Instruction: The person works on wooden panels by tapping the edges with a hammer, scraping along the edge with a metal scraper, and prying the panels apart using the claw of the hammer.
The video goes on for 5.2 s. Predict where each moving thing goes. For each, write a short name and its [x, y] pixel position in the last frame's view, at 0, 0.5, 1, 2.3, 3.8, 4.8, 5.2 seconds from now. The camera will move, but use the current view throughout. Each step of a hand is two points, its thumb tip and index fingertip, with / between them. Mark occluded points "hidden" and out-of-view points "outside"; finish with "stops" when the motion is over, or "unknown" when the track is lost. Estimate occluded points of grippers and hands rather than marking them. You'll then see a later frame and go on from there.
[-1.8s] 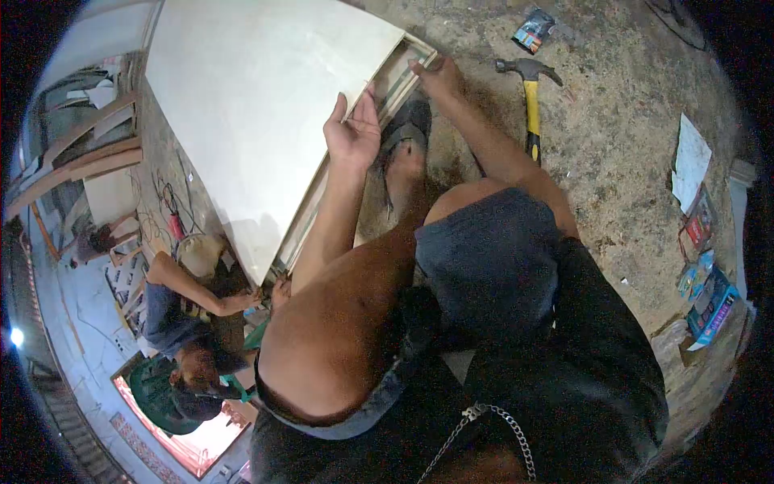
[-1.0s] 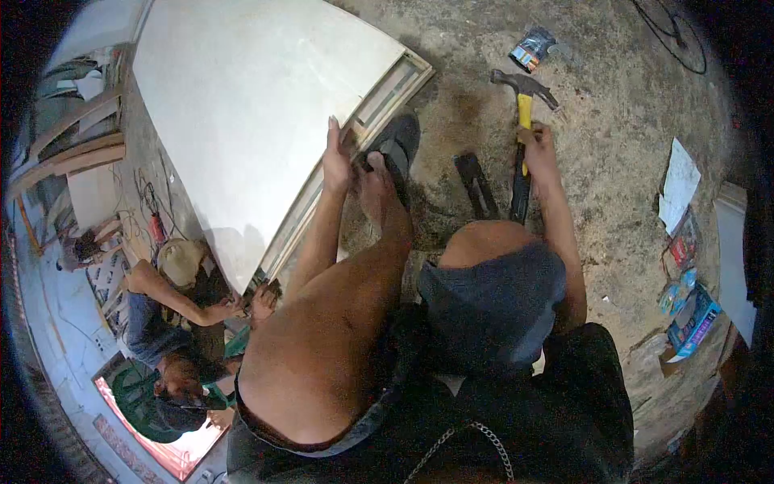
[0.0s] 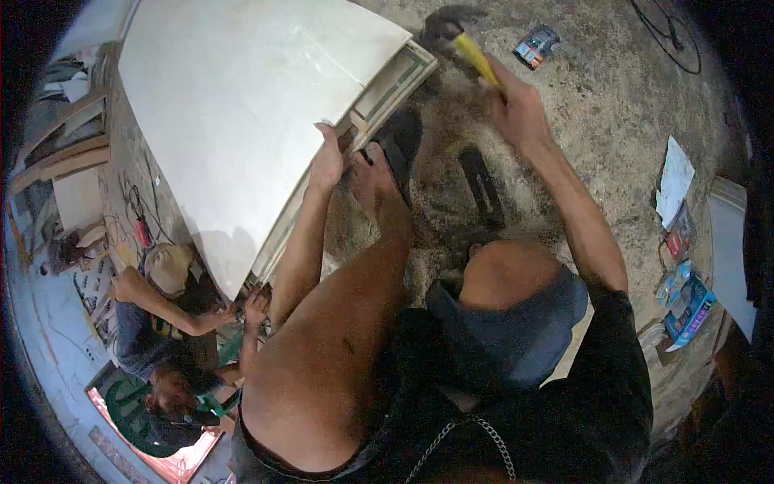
yellow and black claw hammer: [487, 73] [456, 107] [465, 76] [455, 79] [479, 58] [455, 88] [420, 94]
large cream wooden panel: [242, 115] [248, 119] [248, 116] [252, 124] [252, 125] [255, 131] [256, 137]
left hand: [316, 118]/[322, 120] [304, 117]/[332, 111] [297, 120]/[332, 106] [299, 119]/[333, 112] [298, 118]/[323, 105] [297, 115]/[327, 106] [295, 113]/[330, 105]
right hand: [491, 86]/[488, 54] [477, 114]/[461, 83] [472, 96]/[474, 75] [471, 82]/[477, 75] [487, 65]/[490, 57] [466, 97]/[471, 85] [432, 102]/[438, 94]

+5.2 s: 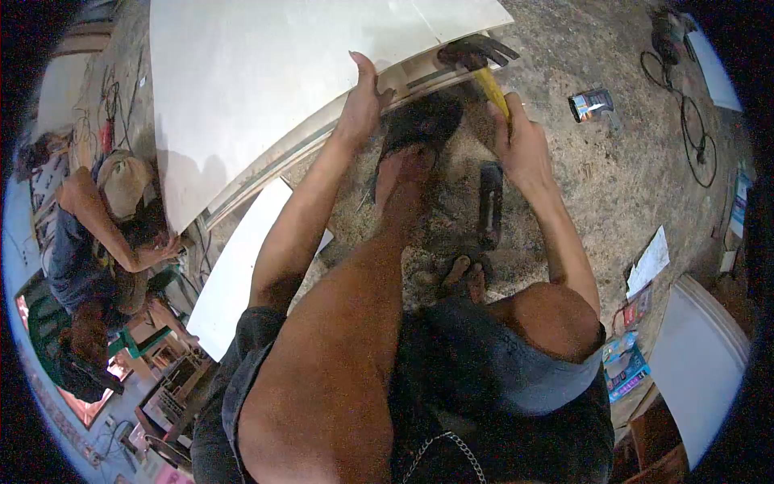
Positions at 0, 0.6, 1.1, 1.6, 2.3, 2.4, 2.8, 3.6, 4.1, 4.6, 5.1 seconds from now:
yellow and black claw hammer: [498, 97] [495, 95] [605, 222] [625, 258] [608, 290] stops
large cream wooden panel: [284, 60] [281, 62] [282, 60] [276, 93] [276, 79] [273, 76] [250, 83] [266, 92] [289, 88] [293, 48] [293, 48]
long narrow white board: [242, 266] [242, 266] [242, 266] [242, 266] [242, 266] [242, 266] [259, 258] [366, 156] [366, 156] [395, 152] [393, 139]
left hand: [347, 52]/[375, 63] [349, 52]/[378, 61] [380, 62]/[378, 71] [381, 173]/[363, 134] [332, 111]/[349, 107] [326, 115]/[342, 113] [295, 244]/[313, 223] [263, 252]/[263, 250] [267, 245]/[274, 244] [368, 178]/[386, 171] [429, 187]/[436, 155]
right hand: [496, 109]/[503, 103] [492, 109]/[498, 94] [594, 224]/[593, 217] [602, 245]/[595, 249] [493, 46]/[470, 56] [490, 38]/[469, 41] [500, 15]/[485, 16] [506, 37]/[491, 37] [509, 55]/[507, 64] [491, 206]/[514, 199] [563, 229]/[578, 235]

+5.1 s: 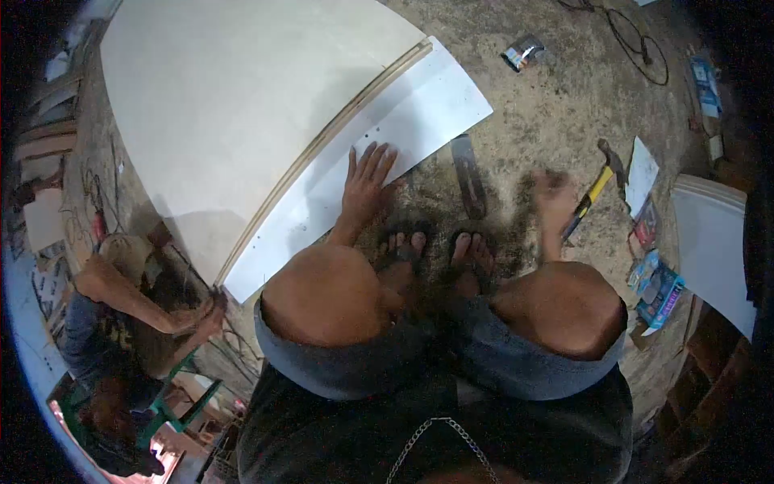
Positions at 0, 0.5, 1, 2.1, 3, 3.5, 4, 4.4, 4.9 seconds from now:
yellow and black claw hammer: [593, 195] [603, 191] [473, 139] [341, 93] [353, 86] [349, 87] [352, 95] [346, 87] [356, 85]
large cream wooden panel: [242, 91] [242, 91] [241, 127] [236, 96] [240, 99] [237, 106] [237, 112] [235, 108] [242, 93]
left hand: [399, 179]/[394, 147] [312, 151]/[294, 125] [282, 163]/[275, 131] [275, 156]/[267, 134] [267, 155]/[259, 127] stops
right hand: [539, 172]/[556, 173] [595, 177]/[589, 180] [528, 139]/[530, 127] [422, 103]/[428, 92] [440, 94]/[442, 77] [440, 89]/[441, 76] [429, 105]/[431, 91] [436, 85]/[447, 84] [450, 100]/[457, 98]

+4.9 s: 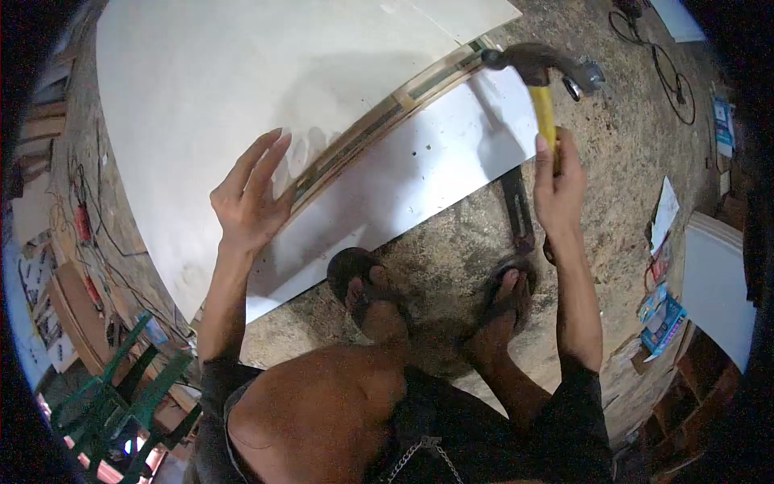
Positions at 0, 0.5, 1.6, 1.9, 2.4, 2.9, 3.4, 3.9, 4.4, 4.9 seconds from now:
yellow and black claw hammer: [547, 131] [513, 121] [516, 111] [495, 115] [492, 116] [466, 139] [483, 131] [472, 133] [459, 141] [447, 139]
large cream wooden panel: [266, 79] [262, 77] [258, 85] [253, 87] [248, 98] [250, 105] [246, 110] [244, 117] [240, 118] [241, 123]
left hand: [289, 170]/[289, 133] [282, 172]/[278, 133] [284, 171]/[267, 135] [285, 175]/[268, 135] [291, 172]/[270, 132] [285, 174]/[277, 133] [295, 169]/[258, 129] [292, 170]/[253, 129] [293, 172]/[253, 135] [294, 174]/[246, 135]
right hand: [544, 137]/[545, 133] [511, 125]/[519, 123] [504, 111]/[509, 117] [487, 114]/[492, 119] [489, 115]/[494, 119] [458, 142]/[464, 142] [471, 129]/[471, 133] [463, 129]/[454, 139] [458, 134]/[455, 151] [444, 135]/[456, 158]

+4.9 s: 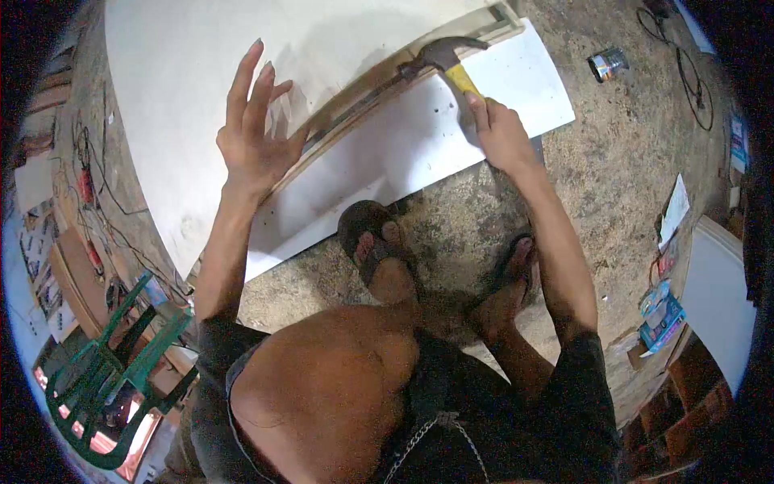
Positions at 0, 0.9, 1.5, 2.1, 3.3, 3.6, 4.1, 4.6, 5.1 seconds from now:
yellow and black claw hammer: [473, 97] [477, 92] [480, 91] [504, 91] [544, 112] [549, 113] [520, 83] [528, 73] [510, 87]
large cream wooden panel: [266, 54] [243, 52] [245, 55] [255, 48] [270, 22] outside outside [280, 6] [268, 6]
left hand: [315, 114]/[273, 61] [320, 109]/[281, 62] [322, 116]/[278, 65] [323, 113]/[280, 66] [316, 112]/[274, 66] [314, 113]/[280, 64] [317, 113]/[251, 60] stops
right hand: [471, 91]/[479, 117] [476, 91]/[489, 102] [480, 94]/[493, 106] [494, 92]/[498, 110] [536, 110]/[536, 116] [549, 114]/[548, 114] [519, 86]/[529, 93] [525, 81]/[535, 83] [504, 88]/[513, 95]

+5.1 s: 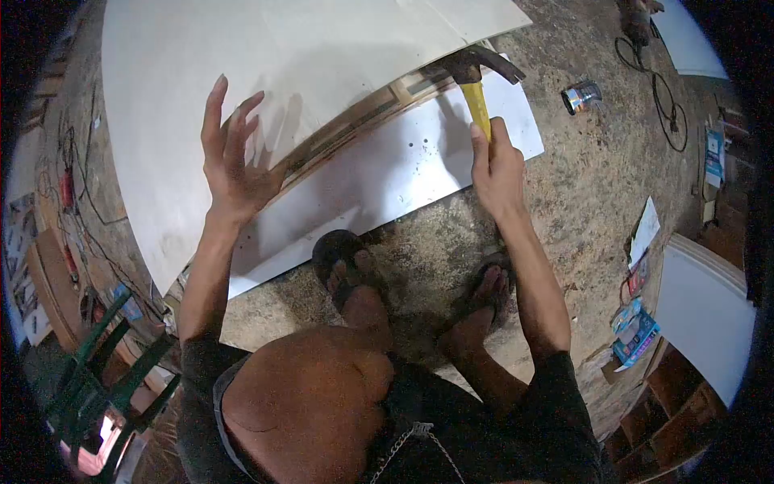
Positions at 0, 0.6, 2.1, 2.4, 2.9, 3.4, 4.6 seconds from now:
yellow and black claw hammer: [483, 125] [473, 125] [464, 157] [467, 157] [530, 184] [467, 191] [418, 180]
large cream wooden panel: [272, 60] [256, 92] [229, 130] [234, 128] [205, 169] [205, 169] [152, 203]
left hand: [300, 146]/[243, 98] [297, 144]/[239, 102] [344, 126]/[360, 82] [299, 171]/[295, 131] [239, 219]/[227, 201] [232, 229]/[233, 201] [242, 236]/[251, 222]
right hand: [477, 126]/[485, 132] [465, 132]/[473, 136] [457, 150]/[457, 165] [464, 144]/[461, 164] [522, 171]/[529, 188] [464, 183]/[463, 198] [404, 176]/[417, 174]

